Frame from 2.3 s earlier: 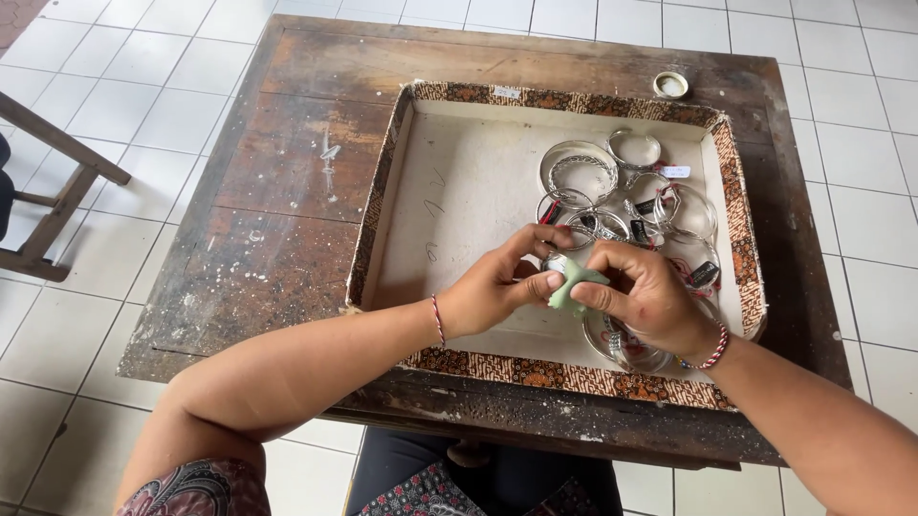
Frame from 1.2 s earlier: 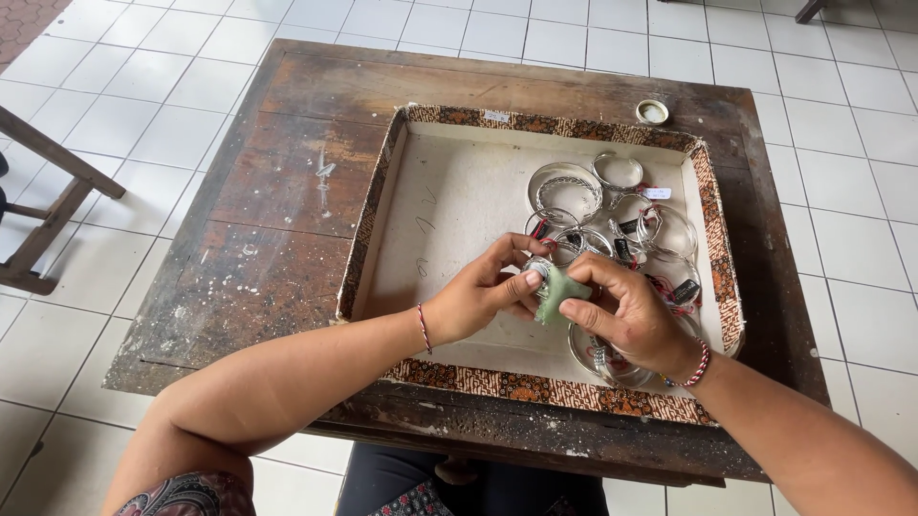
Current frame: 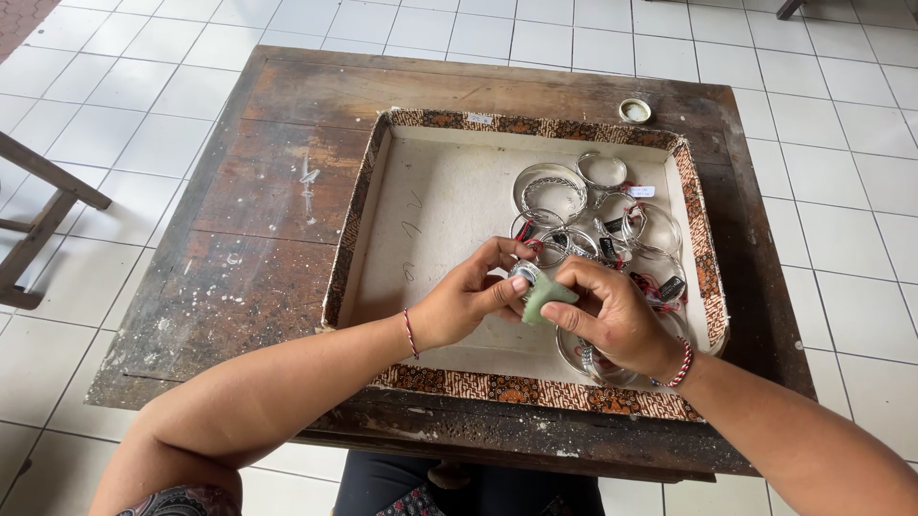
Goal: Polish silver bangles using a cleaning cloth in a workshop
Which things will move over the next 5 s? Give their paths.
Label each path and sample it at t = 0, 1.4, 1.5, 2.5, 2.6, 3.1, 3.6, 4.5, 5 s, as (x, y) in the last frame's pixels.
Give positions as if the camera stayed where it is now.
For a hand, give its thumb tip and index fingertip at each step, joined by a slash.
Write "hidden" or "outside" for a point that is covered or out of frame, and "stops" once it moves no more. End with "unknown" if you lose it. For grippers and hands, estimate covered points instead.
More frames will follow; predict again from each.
left hand: (527, 279)/(532, 255) (528, 285)/(532, 260) (530, 289)/(532, 262) (529, 285)/(531, 265) (525, 279)/(529, 262) (524, 274)/(527, 259) (525, 277)/(523, 260) (523, 282)/(521, 284) (527, 286)/(522, 284)

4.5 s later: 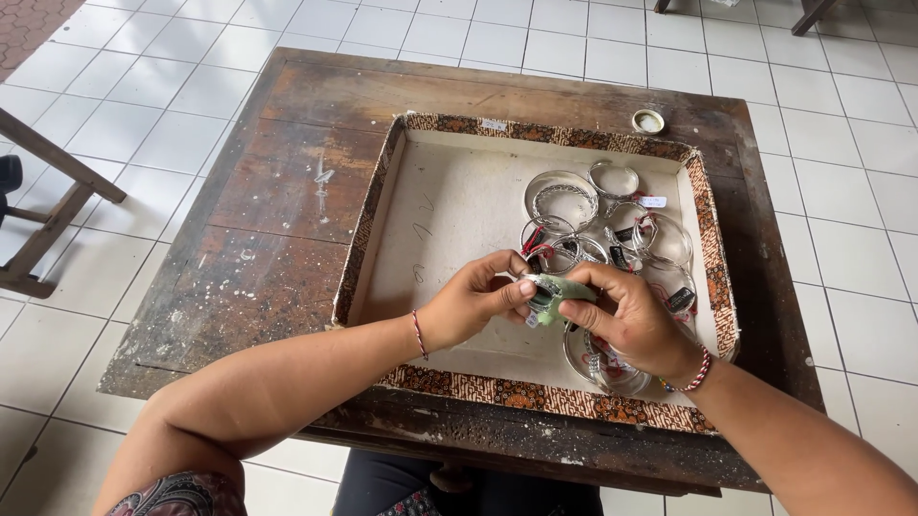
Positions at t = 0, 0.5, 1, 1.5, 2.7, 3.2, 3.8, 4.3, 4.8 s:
green polishing cloth: (561, 295) (562, 302) (564, 298) (563, 305) (572, 292) (568, 290) (563, 316) (561, 311) (570, 314)
left hand: (532, 287)/(531, 289) (537, 291)/(532, 289) (538, 295)/(530, 288) (539, 297)/(530, 289) (521, 278)/(535, 281) (536, 302)/(530, 300) (538, 303)/(534, 314) (539, 305)/(531, 315) (541, 306)/(530, 304)
right hand: (562, 301)/(561, 310) (551, 309)/(564, 318) (552, 313)/(563, 309) (547, 318)/(567, 321) (570, 305)/(580, 314) (562, 318)/(559, 295) (542, 330)/(551, 313) (542, 328)/(545, 305) (547, 326)/(570, 322)

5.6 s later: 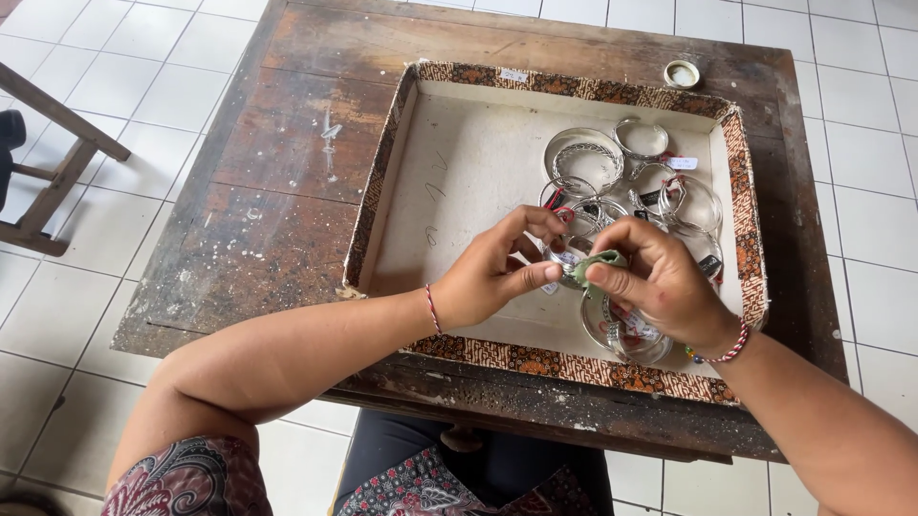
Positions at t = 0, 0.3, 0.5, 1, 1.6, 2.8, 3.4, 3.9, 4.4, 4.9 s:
green polishing cloth: (598, 268) (594, 275) (591, 277) (583, 291) (591, 283) (583, 284) (575, 287) (585, 288) (586, 276) (586, 279)
left hand: (562, 269)/(560, 230) (564, 276)/(568, 233) (559, 267)/(571, 223) (560, 261)/(582, 230) (559, 270)/(578, 228) (556, 268)/(562, 230) (558, 268)/(553, 230) (544, 252)/(577, 241) (561, 267)/(573, 234) (562, 264)/(572, 235)
right hand: (591, 271)/(592, 264) (581, 278)/(596, 286) (583, 279)/(583, 291) (568, 292)/(580, 297) (575, 285)/(577, 293) (568, 294)/(565, 286) (559, 292)/(577, 294) (574, 289)/(594, 300) stops

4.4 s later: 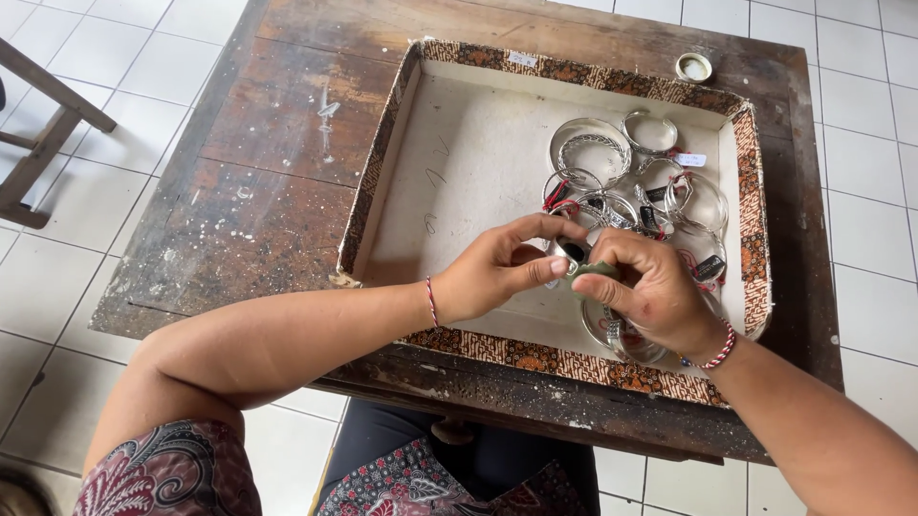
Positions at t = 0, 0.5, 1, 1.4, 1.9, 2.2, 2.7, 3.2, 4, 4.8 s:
green polishing cloth: (592, 272) (592, 276) (592, 273) (591, 274) (580, 281) (585, 280) (582, 283) (591, 292) (586, 282) (579, 265)
silver cuff bangle with black stone: (568, 255) (568, 254) (567, 249) (567, 249) (568, 255) (567, 259) (566, 267) (566, 290) (561, 268) (565, 251)
left hand: (568, 262)/(581, 229) (568, 260)/(579, 229) (565, 246)/(577, 228) (556, 240)/(573, 228) (561, 249)/(571, 233) (545, 225)/(568, 229) (540, 224)/(573, 235) (567, 269)/(559, 278) (545, 227)/(549, 250) (553, 245)/(557, 259)
right hand: (577, 279)/(603, 291) (579, 283)/(603, 293) (580, 277)/(597, 287) (574, 283)/(589, 279) (572, 286)/(580, 288) (570, 292)/(577, 282) (569, 297)/(571, 293) (578, 296)/(584, 312) (598, 278)/(575, 278) (580, 274)/(585, 270)

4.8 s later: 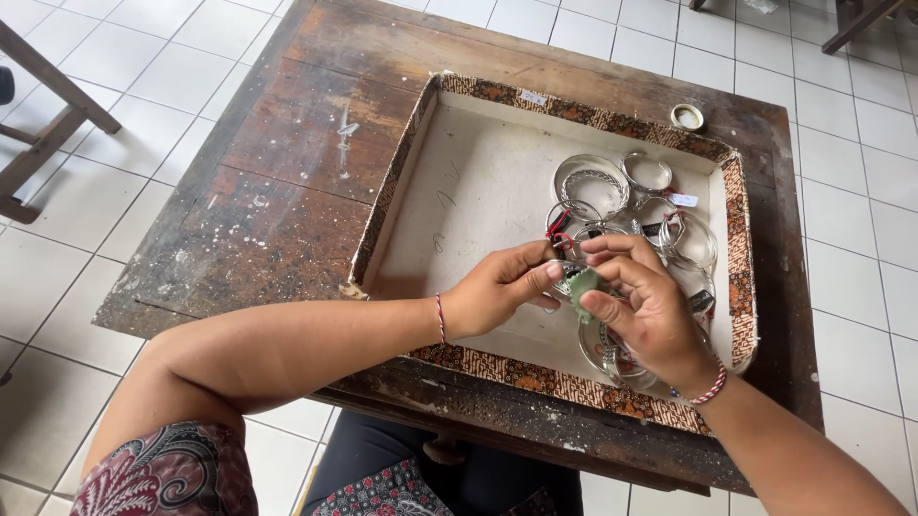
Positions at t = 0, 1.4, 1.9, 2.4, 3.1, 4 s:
green polishing cloth: (582, 290) (592, 298) (589, 304) (588, 299) (594, 307) (600, 301)
left hand: (559, 269)/(561, 283) (564, 283)/(557, 299) (564, 265)/(576, 249) (573, 287)/(586, 263) (571, 283)/(586, 252) (577, 304)/(580, 254)
right hand: (584, 298)/(588, 295) (585, 311)/(584, 307) (592, 302)/(593, 324) (594, 300)/(600, 320) (585, 308)/(592, 316) (587, 306)/(594, 308)

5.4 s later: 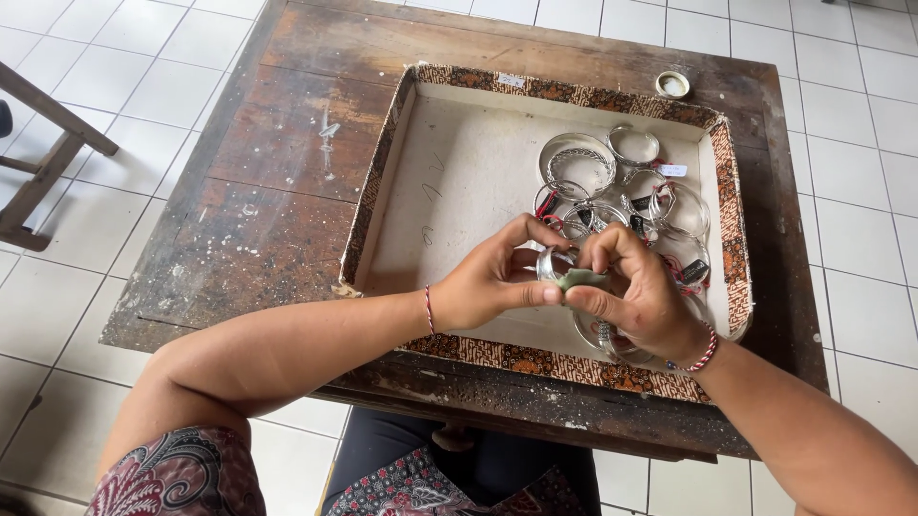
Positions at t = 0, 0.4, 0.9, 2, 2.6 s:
left hand: (561, 299)/(558, 250) (565, 301)/(562, 249) (552, 268)/(557, 239) (554, 268)/(562, 237) (537, 237)/(564, 241)
right hand: (574, 291)/(600, 273) (574, 289)/(598, 266) (578, 284)/(585, 274) (575, 285)/(580, 289) (562, 298)/(581, 289)

